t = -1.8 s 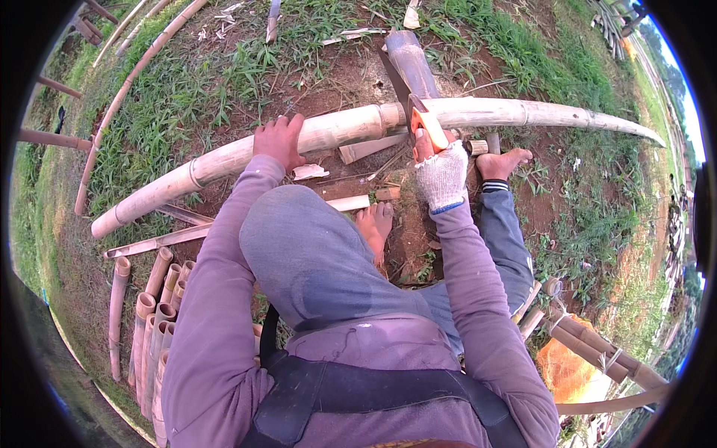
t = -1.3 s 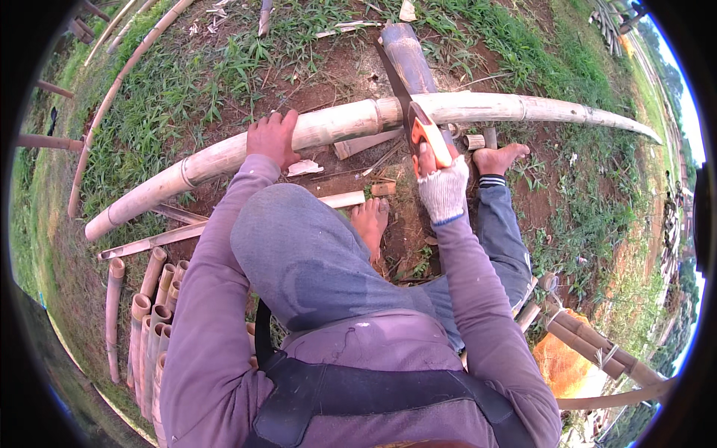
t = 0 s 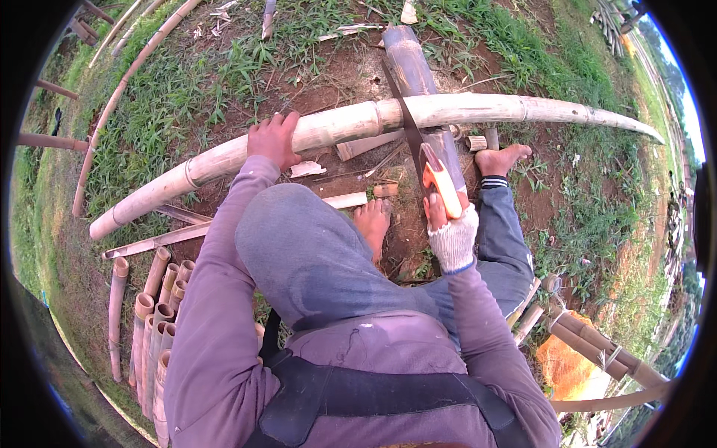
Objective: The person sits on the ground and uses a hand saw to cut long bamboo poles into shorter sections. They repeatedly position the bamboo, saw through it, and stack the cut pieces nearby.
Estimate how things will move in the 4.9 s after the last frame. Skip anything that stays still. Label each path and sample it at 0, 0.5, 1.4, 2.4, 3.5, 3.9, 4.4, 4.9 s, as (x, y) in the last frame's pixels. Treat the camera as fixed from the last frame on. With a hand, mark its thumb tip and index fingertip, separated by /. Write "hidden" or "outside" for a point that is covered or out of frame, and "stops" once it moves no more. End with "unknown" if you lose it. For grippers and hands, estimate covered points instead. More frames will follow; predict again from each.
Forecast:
hand saw with orange handle: (416, 140) (411, 121) (414, 127) (424, 191) (421, 181) (426, 203) (423, 203) (418, 188)
right hand: (432, 192)/(437, 192) (426, 171)/(430, 174) (426, 181)/(431, 182) (436, 243)/(442, 244) (430, 234)/(437, 232) (431, 257)/(440, 253) (423, 243)/(432, 240) (416, 230)/(426, 225)

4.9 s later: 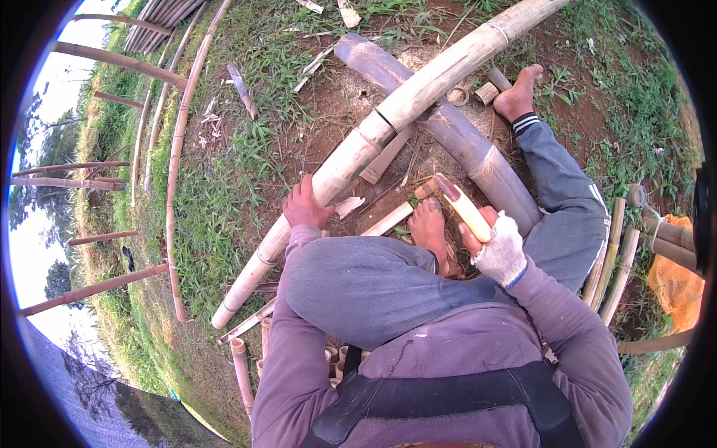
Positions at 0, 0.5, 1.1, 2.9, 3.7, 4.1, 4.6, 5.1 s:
hand saw with orange handle: (441, 183) (430, 172) (452, 200) hidden hidden hidden hidden (447, 184)
short bamboo section: (286, 227) (293, 216) (301, 214) (255, 346) outside (251, 426) (258, 420) (249, 408)
left hand: (330, 202)/(307, 172) (329, 206)/(307, 176) (328, 208)/(307, 178) (257, 274)/(266, 255) (266, 347)/(226, 379) (276, 327)/(240, 309) (271, 378)/(257, 369) (259, 351)/(247, 353)
right hand: (457, 224)/(466, 214) (449, 212)/(459, 207) (468, 241)/(477, 233) (410, 102)/(390, 83) (230, 251)/(223, 223) (306, 178)/(281, 144) (511, 109)/(507, 98) (533, 168)/(536, 151)

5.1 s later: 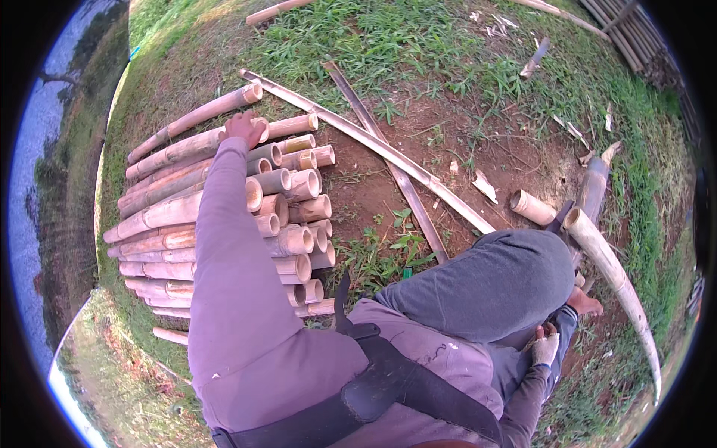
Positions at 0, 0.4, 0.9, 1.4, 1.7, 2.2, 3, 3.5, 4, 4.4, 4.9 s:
short bamboo section: (190, 146) (222, 153) hidden hidden hidden hidden hidden hidden hidden hidden hidden
long bamboo pole: (622, 286) (622, 286) (630, 298) (630, 300) (631, 284) (608, 270) (583, 215) (556, 207) (562, 217) stops
split bamboo measuring strip: (381, 149) (381, 149) (381, 149) (381, 149) (381, 149) (381, 149) (381, 149) (381, 149) (355, 149) (365, 146) (384, 153)
left hand: (264, 126)/(250, 113) (404, 127)/(403, 117) (551, 225)/(577, 201) (558, 231)/(574, 205) (534, 196)/(553, 169) (350, 108)/(374, 73) (375, 93)/(403, 65) (365, 111)/(381, 76) (418, 198)/(423, 185) (419, 179)/(418, 164) (419, 169)/(414, 152)
right hand: (538, 327)/(547, 324) (528, 317)/(541, 315) (526, 308)/(532, 312) (524, 312)/(528, 315) (535, 309)/(536, 313) (619, 272)/(612, 260) (510, 290)/(508, 283) (486, 285)/(492, 281) (490, 290)/(493, 287) (550, 330)/(558, 333) (540, 346)/(540, 357)

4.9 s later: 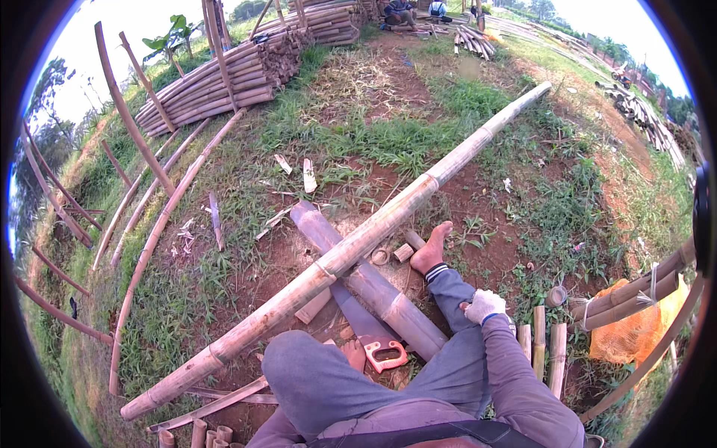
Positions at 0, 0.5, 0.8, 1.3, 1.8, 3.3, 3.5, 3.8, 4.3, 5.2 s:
split bamboo measuring strip: (241, 393) (236, 389) (226, 387) (218, 384) (174, 399) stops
left hand: (259, 377)/(250, 371) (278, 360)/(294, 353) (298, 347)/(322, 342) (299, 347)/(325, 343) (257, 360)/(294, 328) (377, 339)/(395, 303) stops

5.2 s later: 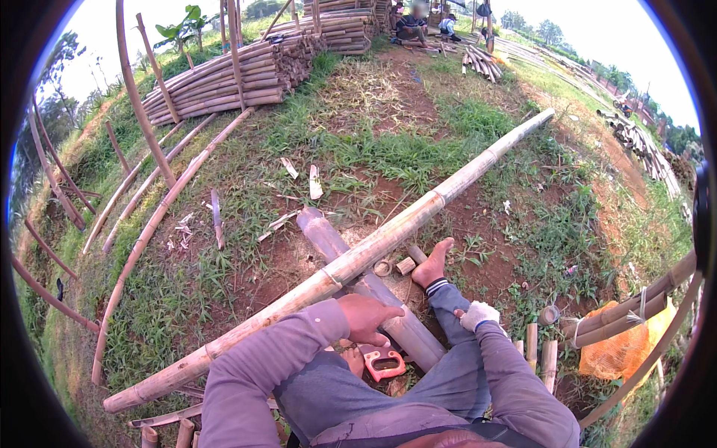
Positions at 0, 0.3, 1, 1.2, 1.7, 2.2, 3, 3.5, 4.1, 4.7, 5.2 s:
split bamboo measuring strip: (183, 414) (183, 414) (183, 414) (191, 411) (209, 405) (222, 400) (224, 400) (230, 398) (241, 383) (244, 382) (217, 386)
left hand: (383, 345)/(402, 312) (385, 345)/(401, 312) (382, 342)/(397, 308) (359, 333)/(368, 303) (301, 329)/(313, 331) (298, 346)/(306, 347) (299, 350)/(303, 349) (303, 353)/(304, 351) (305, 356)/(304, 353) (308, 357)/(306, 352) (327, 348)/(324, 346)
right hand: (456, 313)/(475, 312) (457, 312)/(475, 312) (455, 312)/(473, 312) (460, 316)/(476, 317) (458, 314)/(475, 314) (346, 357)/(337, 337) (410, 331)/(414, 312) (456, 323)/(475, 310) (455, 323)/(474, 310) (457, 319)/(476, 305) (356, 352)/(341, 332)

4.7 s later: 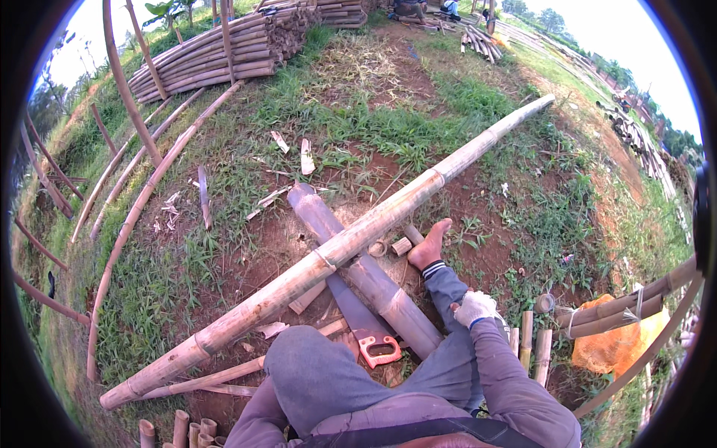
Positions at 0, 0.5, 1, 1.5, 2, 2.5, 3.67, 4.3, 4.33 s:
hand saw with orange handle: (360, 318) (360, 318) (360, 318) (360, 318) (360, 318) (360, 318) (356, 325) (407, 320) (393, 313)
split bamboo measuring strip: (235, 372) (209, 375) (205, 407) (174, 386) (181, 360) (215, 341) (206, 351) stops
left hand: (300, 343)/(298, 338) (319, 333)/(316, 330) (307, 344)/(306, 344) (287, 341)/(281, 329) (285, 325)/(273, 301) (269, 311)/(263, 295) (268, 307)/(263, 289) (283, 301)/(277, 286) (281, 301)/(275, 286)
right hand: (454, 307)/(473, 294) (350, 340)/(335, 319) (323, 344)/(309, 330) (303, 328)/(292, 316) (286, 318)/(280, 300) (330, 290)/(334, 267) (383, 378)/(385, 369) (463, 367)/(461, 352) (452, 365)/(451, 349)

